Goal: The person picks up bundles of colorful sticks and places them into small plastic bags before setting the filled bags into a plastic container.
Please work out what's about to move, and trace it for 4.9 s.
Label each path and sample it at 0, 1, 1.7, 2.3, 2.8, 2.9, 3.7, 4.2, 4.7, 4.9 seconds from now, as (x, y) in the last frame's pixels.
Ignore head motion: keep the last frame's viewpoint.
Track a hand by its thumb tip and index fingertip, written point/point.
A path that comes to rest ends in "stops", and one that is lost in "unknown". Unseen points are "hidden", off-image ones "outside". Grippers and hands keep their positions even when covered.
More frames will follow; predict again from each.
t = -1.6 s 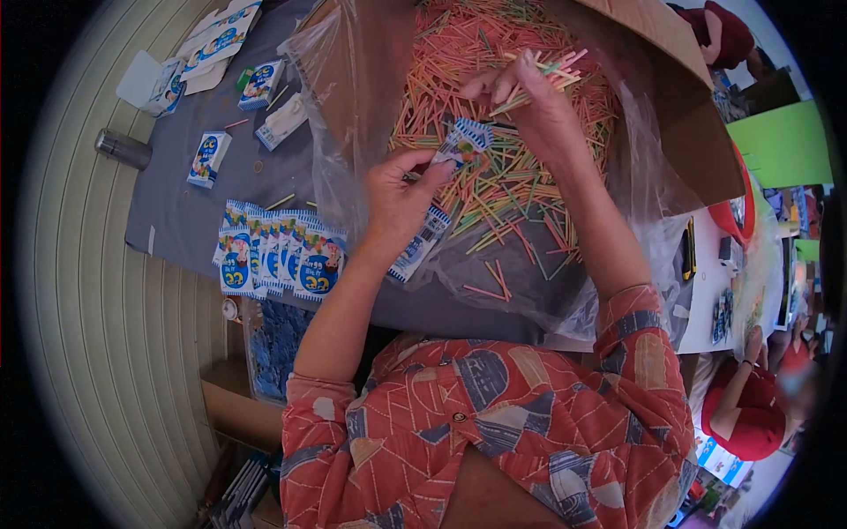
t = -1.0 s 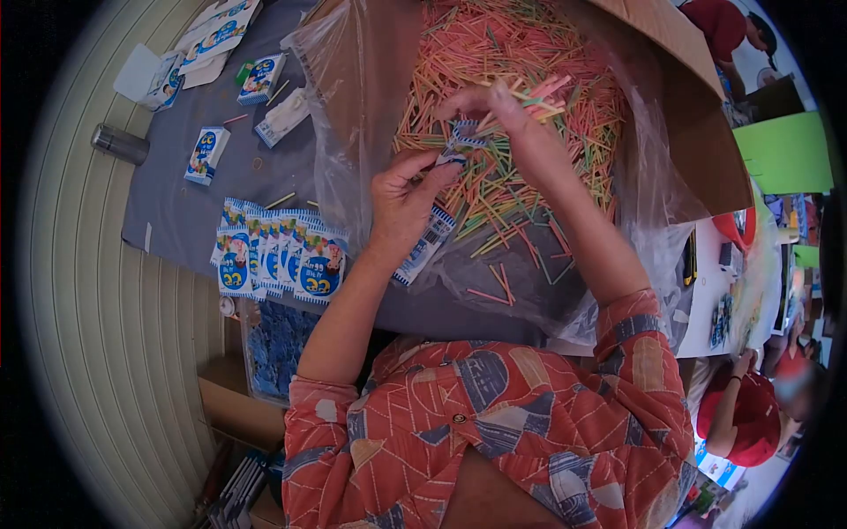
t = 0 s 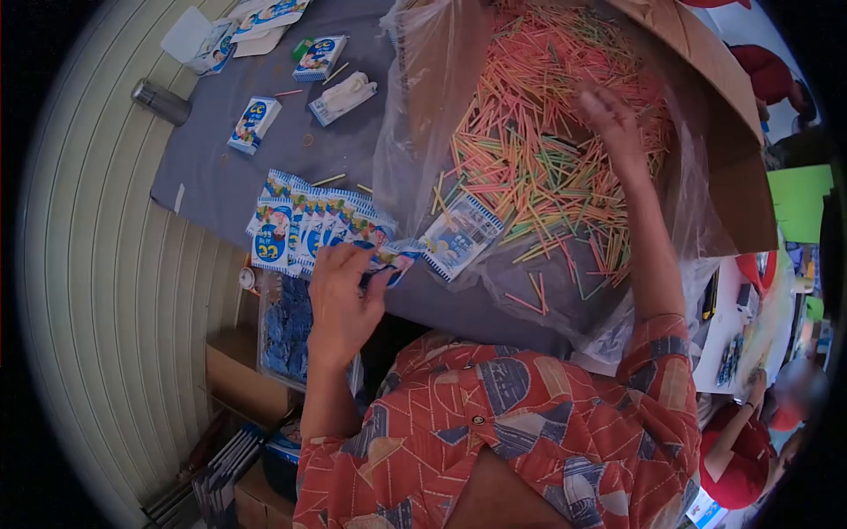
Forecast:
blue and white candy bag: (459, 237) (459, 237) (459, 237) (463, 229) (461, 232) (462, 230) (479, 216) (470, 216) (469, 224) (480, 238)
bundle of pink sticks: hidden hidden hidden (550, 30) (568, 62) (574, 72) (541, 187) (541, 179) (561, 189) (556, 189)
left hand: (387, 270)/(381, 247) (450, 238)/(445, 222) (470, 259)/(468, 239) (466, 265)/(467, 246) (457, 264)/(458, 251) (450, 259)/(455, 246) (483, 232)/(478, 216) (466, 229)/(457, 228) (461, 239)/(462, 236) (464, 253)/(463, 249)
right hand: (593, 93)/(576, 84) (499, 77)/(507, 71) (467, 24)/(474, 23) (522, 35)/(519, 36) (546, 59)/(536, 61) (545, 61)/(537, 65) (513, 185)/(463, 200) (532, 156)/(469, 179) (579, 171)/(488, 179) (570, 161)/(495, 177)

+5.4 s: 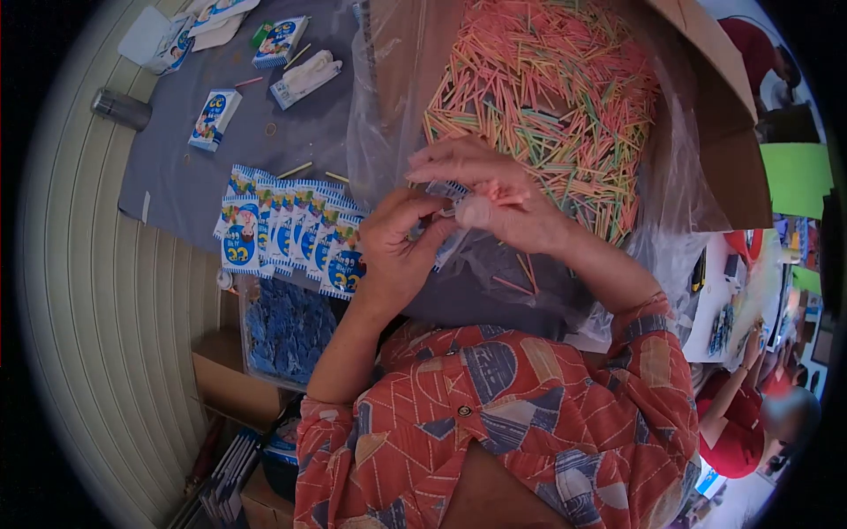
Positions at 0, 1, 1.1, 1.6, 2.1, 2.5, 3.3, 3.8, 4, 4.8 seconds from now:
blue and white candy bag: (446, 205) (377, 241) (374, 244) (374, 244) (374, 244) (374, 244) (374, 244) (374, 244) (374, 244) (399, 271)
blue and white candy bag: hidden (446, 214) (446, 214) (446, 214) (446, 214) (443, 216) (475, 202) (475, 188) (497, 184) (350, 260)
bundle of pink and orange sticks: hidden hidden hidden hidden (533, 128) (573, 106) (584, 176) (543, 173) hidden hidden
left hand: (453, 221)/(442, 208) (453, 252)/(441, 226) (440, 266)/(436, 242) (442, 258)/(447, 236) (441, 246)/(445, 230) (437, 249)/(440, 227) (455, 223)/(453, 214) (481, 205)/(478, 190) (481, 205)/(479, 186) (342, 274)/(337, 271)
right hand: (463, 220)/(422, 168) outside (532, 3)/outside (547, 42)/(507, 45) (504, 134)/(494, 111) (540, 94)/(509, 81) (601, 155)/(500, 131) (510, 192)/(460, 145) (534, 199)/(492, 88) (386, 250)/(385, 224)

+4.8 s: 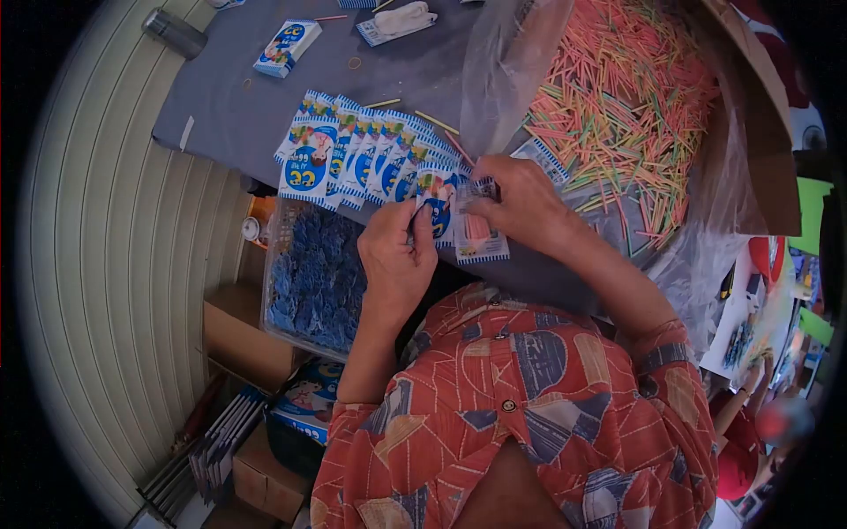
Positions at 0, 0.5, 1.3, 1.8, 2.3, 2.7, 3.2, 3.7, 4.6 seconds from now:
blue and white candy bag: (479, 222) (489, 234) (471, 258) (469, 268) (478, 257) (456, 200) (444, 189) (392, 173) hidden
stack of filled candy bags: (364, 159) (364, 159) (364, 159) (364, 159) (364, 159) (364, 159) (370, 163) (350, 157) (318, 150)
left hand: (424, 212)/(421, 207) (433, 203)/(428, 192) (433, 259)/(453, 237) (450, 254)/(455, 240) (458, 260)/(467, 237) (462, 243)/(465, 220) (337, 134)/(276, 108) (365, 166)/(336, 125) (332, 220)/(238, 134)
right hand: (475, 195)/(479, 168) (506, 237)/(519, 230) (529, 235)/(529, 199) (596, 153)/(595, 147) (500, 275)/(507, 264) (526, 242)/(526, 209) (436, 223)/(437, 191) (394, 192)/(385, 161) (333, 222)/(415, 0)

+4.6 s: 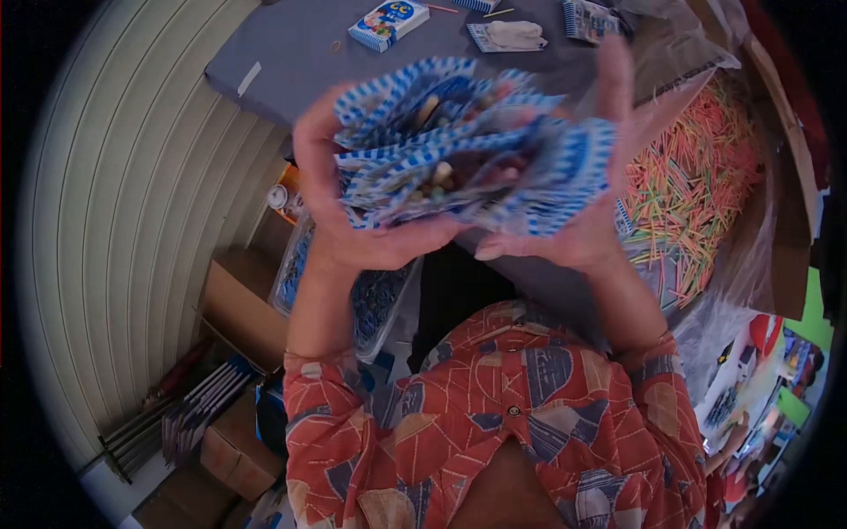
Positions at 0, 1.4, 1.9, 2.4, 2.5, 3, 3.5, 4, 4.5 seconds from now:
stack of filled candy bags: (470, 152) (412, 119) (389, 140) (397, 139) (397, 140) (403, 145) (395, 142) (394, 139) (224, 233)
left hand: (458, 224)/(377, 100) (425, 184)/(384, 58) (399, 213)/(334, 84) (325, 143)/(307, 122) (331, 94)/(320, 86) (311, 132)/(327, 88) (332, 186)/(329, 191) (351, 194)/(349, 196) (354, 193)/(352, 188)
right hand: (500, 236)/(594, 52) (452, 129)/(389, 30) (432, 151)/(381, 101) (432, 152)/(376, 105) (431, 152)/(376, 108) (405, 154)/(383, 112) (404, 145)/(366, 88) (403, 140)/(373, 107) (235, 234)/(200, 213)

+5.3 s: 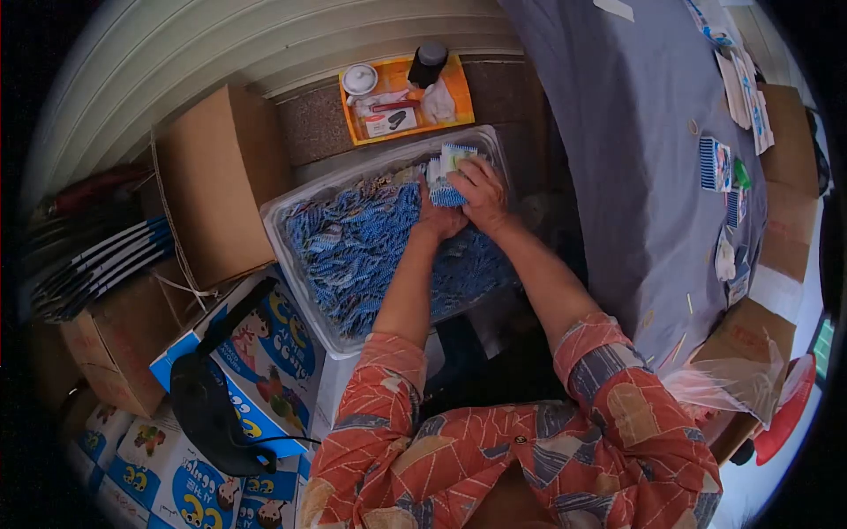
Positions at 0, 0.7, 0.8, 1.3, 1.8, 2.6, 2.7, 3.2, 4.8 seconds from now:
blue and white candy bag: (644, 412) (644, 412) (644, 412) (644, 412) (644, 412) (644, 412) (644, 412) (644, 412) (662, 412)
left hand: (474, 209)/(469, 174) (468, 211)/(457, 202) (467, 207)/(459, 197) (448, 194)/(451, 171) (454, 184)/(454, 171) (476, 184)/(453, 142) (632, 296)/(649, 253) (723, 258)/(727, 247) (646, 425)/(650, 421)
right hand: (464, 193)/(451, 175) (459, 179)/(441, 159) (459, 179)/(443, 156) (458, 185)/(446, 161) (465, 180)/(464, 159) (585, 425)/(588, 418) (630, 444)/(646, 443) (696, 413)/(700, 408) (721, 342)/(724, 336)

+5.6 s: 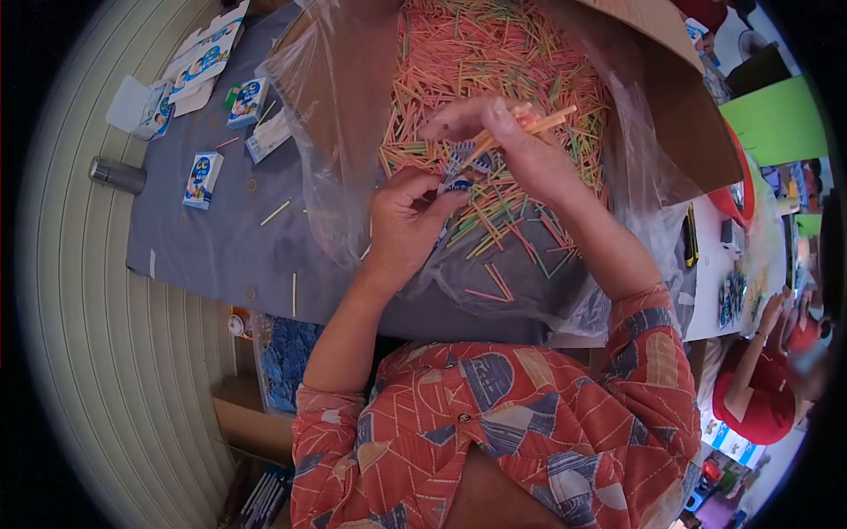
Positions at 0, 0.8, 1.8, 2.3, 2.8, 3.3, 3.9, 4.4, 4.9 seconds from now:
blue and white candy bag: (463, 165) (459, 151) (258, 261) (258, 261) (258, 261) (258, 261) (258, 261) (258, 261) hidden
blue and white candy bag: hidden (419, 240) (419, 240) (415, 232) (407, 236) (397, 237) (426, 205) (443, 189) (256, 250)
bundle of orange and yellow sticks: hidden hidden hidden (505, 75) (519, 96) (454, 181) (468, 178) hidden hidden
left hand: (462, 197)/(448, 191) (467, 170)/(461, 156) (415, 258)/(404, 232) (415, 253)/(410, 237) (402, 254)/(399, 250) (392, 252)/(383, 249) (428, 219)/(417, 205) (433, 212)/(425, 193) (263, 257)/(250, 242)
right hand: (497, 96)/(437, 123) (453, 105)/(418, 117) (408, 36)/(419, 25) (479, 75)/(478, 64) (494, 85)/(467, 87) (450, 156)/(394, 169) (430, 182)/(397, 171) (458, 147)/(400, 125) (429, 45)/(435, 37)

